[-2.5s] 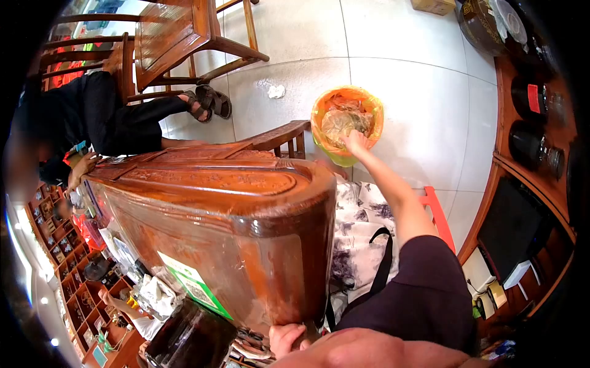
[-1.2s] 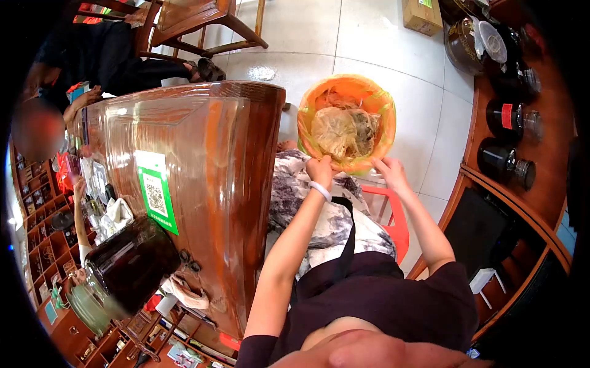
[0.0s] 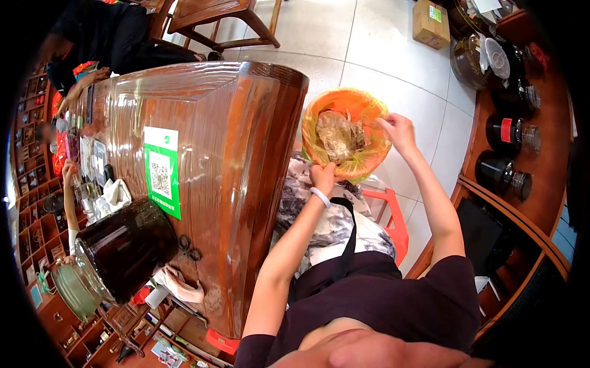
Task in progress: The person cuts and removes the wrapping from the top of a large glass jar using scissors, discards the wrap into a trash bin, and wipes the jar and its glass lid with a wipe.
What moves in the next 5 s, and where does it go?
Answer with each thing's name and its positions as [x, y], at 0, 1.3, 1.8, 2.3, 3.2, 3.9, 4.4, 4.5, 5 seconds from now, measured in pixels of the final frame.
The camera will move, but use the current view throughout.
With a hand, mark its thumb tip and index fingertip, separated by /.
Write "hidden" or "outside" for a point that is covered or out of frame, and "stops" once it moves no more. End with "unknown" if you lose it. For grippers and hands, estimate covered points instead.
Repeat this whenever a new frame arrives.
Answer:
trash bin with orange bag: [346, 134] [322, 172] stops
white wipe: [116, 193] [116, 193] [116, 193] [116, 193] [152, 301] [138, 190] [98, 225] [99, 230] [100, 209]
left hand: [334, 164]/[336, 165] [280, 275]/[287, 269] [233, 326]/[230, 320] [202, 332]/[200, 328] [141, 326]/[138, 321] [121, 333]/[109, 324] [89, 304]/[71, 298] [89, 300]/[70, 296] [92, 304]/[73, 303]
right hand: [378, 124]/[383, 123] [369, 101]/[366, 105] [149, 316]/[126, 297] [173, 308]/[178, 306] [162, 317]/[159, 314] [107, 314]/[93, 293] [83, 303]/[60, 272] [82, 303]/[58, 268] [80, 280]/[60, 255]

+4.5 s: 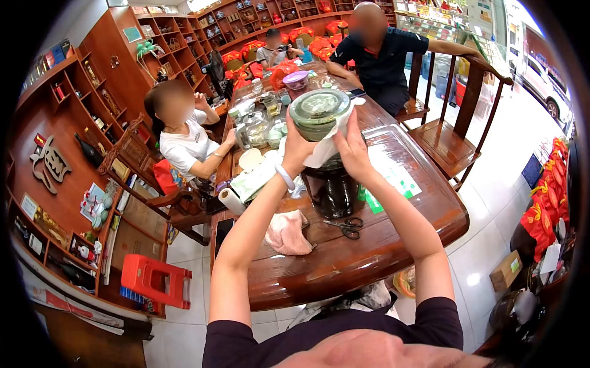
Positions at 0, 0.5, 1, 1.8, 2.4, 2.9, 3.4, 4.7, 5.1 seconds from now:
white wipe: [329, 142] [334, 140] [349, 142] [347, 144] [335, 152] [285, 159] [335, 179] [355, 129] [345, 135]
left hand: [331, 137]/[295, 103] [333, 141]/[287, 104] [310, 130]/[288, 102] [285, 123]/[291, 103] [278, 122]/[291, 104] [250, 176]/[263, 166] [280, 218]/[283, 221] [313, 140]/[298, 127] [311, 141]/[301, 129]
right hand: [335, 130]/[353, 108] [337, 129]/[344, 108] [338, 137]/[333, 112] [341, 143]/[344, 121] [336, 150]/[343, 128] [290, 156]/[292, 150] [337, 174]/[337, 149] [339, 127]/[338, 115] [342, 131]/[346, 120]

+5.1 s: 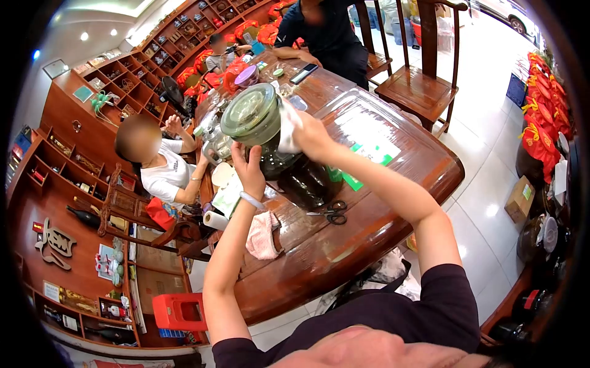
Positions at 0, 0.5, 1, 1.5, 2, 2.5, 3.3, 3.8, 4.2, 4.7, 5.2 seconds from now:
white wipe: [289, 126] [283, 97] [284, 164] [306, 119] [283, 181] [295, 164] [301, 101] [284, 167] [282, 172] [260, 210] [233, 164]
left hand: [256, 145]/[244, 136] [256, 145]/[246, 137] [255, 144]/[243, 135] [241, 148]/[235, 134] [225, 151]/[236, 133] [231, 158]/[239, 135] [248, 151]/[236, 136] [255, 167]/[239, 153] [255, 171]/[253, 167] [226, 189]/[236, 183] [230, 159]/[235, 134]
right hand: [280, 124]/[284, 110] [268, 100]/[261, 100] [280, 170]/[285, 139] [287, 121]/[284, 110] [289, 186]/[272, 171] [295, 161]/[284, 144] [274, 103]/[263, 96] [271, 187]/[281, 134] [297, 154]/[295, 131] [290, 181]/[288, 178] [277, 103]/[272, 90]

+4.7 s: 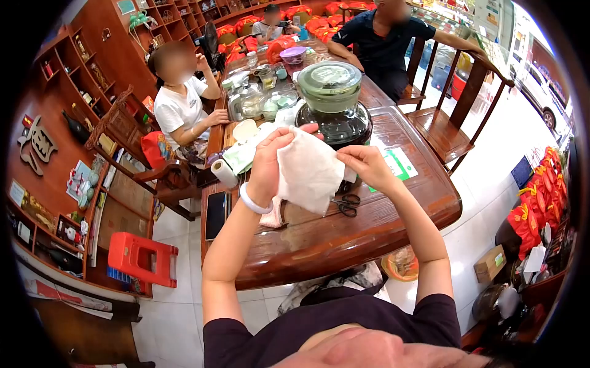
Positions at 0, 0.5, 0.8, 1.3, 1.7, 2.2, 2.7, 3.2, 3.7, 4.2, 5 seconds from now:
white wipe: [309, 170] [304, 116] [294, 86] [295, 101] [295, 112] [303, 118] [311, 124] [319, 130] [338, 128] [275, 139] [299, 112]
left hand: [291, 135]/[304, 134] [315, 109]/[313, 92] [277, 64]/[326, 71] [295, 55]/[333, 70] [332, 133]/[314, 112] [313, 118]/[311, 108] [305, 136]/[305, 121] [355, 168]/[344, 135] [359, 153]/[360, 131] [261, 136]/[262, 124] [307, 97]/[317, 97]
right hand: [343, 155]/[339, 153] [367, 86]/[356, 74] [364, 91]/[356, 74] [362, 93]/[356, 77] [360, 94]/[359, 77] [359, 98]/[369, 78] [354, 95]/[363, 82] [386, 87]/[358, 80] [399, 99]/[365, 96] [414, 133]/[388, 126] [351, 118]/[360, 98]

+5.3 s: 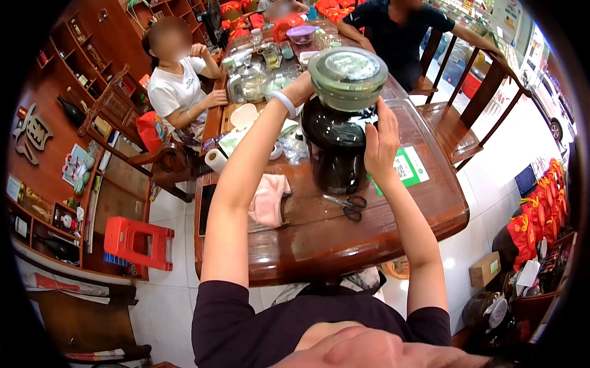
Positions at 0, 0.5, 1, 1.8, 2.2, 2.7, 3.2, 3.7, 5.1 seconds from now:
white wipe: [324, 120] [355, 151] [343, 151] [375, 188] [385, 174] [413, 173] [382, 81] hidden [374, 95]
left hand: [329, 72]/[338, 73] [359, 171]/[364, 151] [353, 164]/[352, 143] [368, 182]/[376, 167] [377, 182]/[386, 174] [360, 204]/[368, 190] [362, 105]/[310, 65] [371, 111]/[316, 68] [368, 116]/[326, 71]
right hand: [368, 122]/[381, 99] [374, 123]/[380, 99] [379, 122]/[381, 99] [394, 193]/[387, 189] [416, 192]/[409, 182] [429, 173]/[411, 158] [398, 71]/[365, 72] [386, 37]/[333, 49] [370, 91]/[358, 83]

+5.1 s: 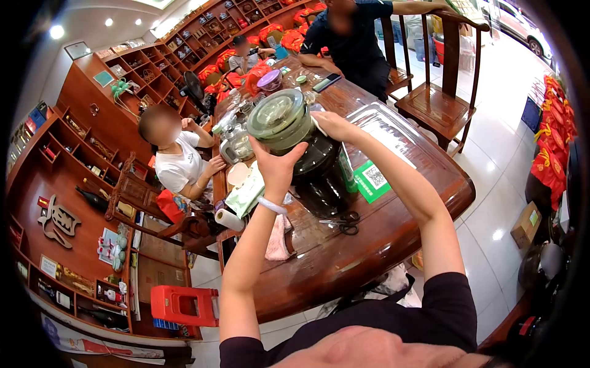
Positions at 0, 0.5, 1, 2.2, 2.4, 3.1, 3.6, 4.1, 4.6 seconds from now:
white wipe: [317, 120] [319, 126] [314, 150] [316, 146] [315, 204] [345, 207] [300, 157] [329, 95] [328, 83]
left hand: [305, 144]/[262, 123] [289, 140]/[264, 123] [268, 140]/[257, 126] [261, 140]/[257, 127] [262, 141]/[255, 126] [253, 144]/[254, 128] [248, 145]/[258, 127] [284, 148]/[255, 128] [286, 147]/[254, 129]
right hand: [310, 119]/[301, 116] [314, 123]/[307, 119] [317, 165]/[316, 141] [326, 164]/[316, 150] [334, 211]/[322, 208] [354, 205]/[346, 205] [295, 179]/[282, 174] [335, 89]/[327, 77] [332, 69]/[327, 72]

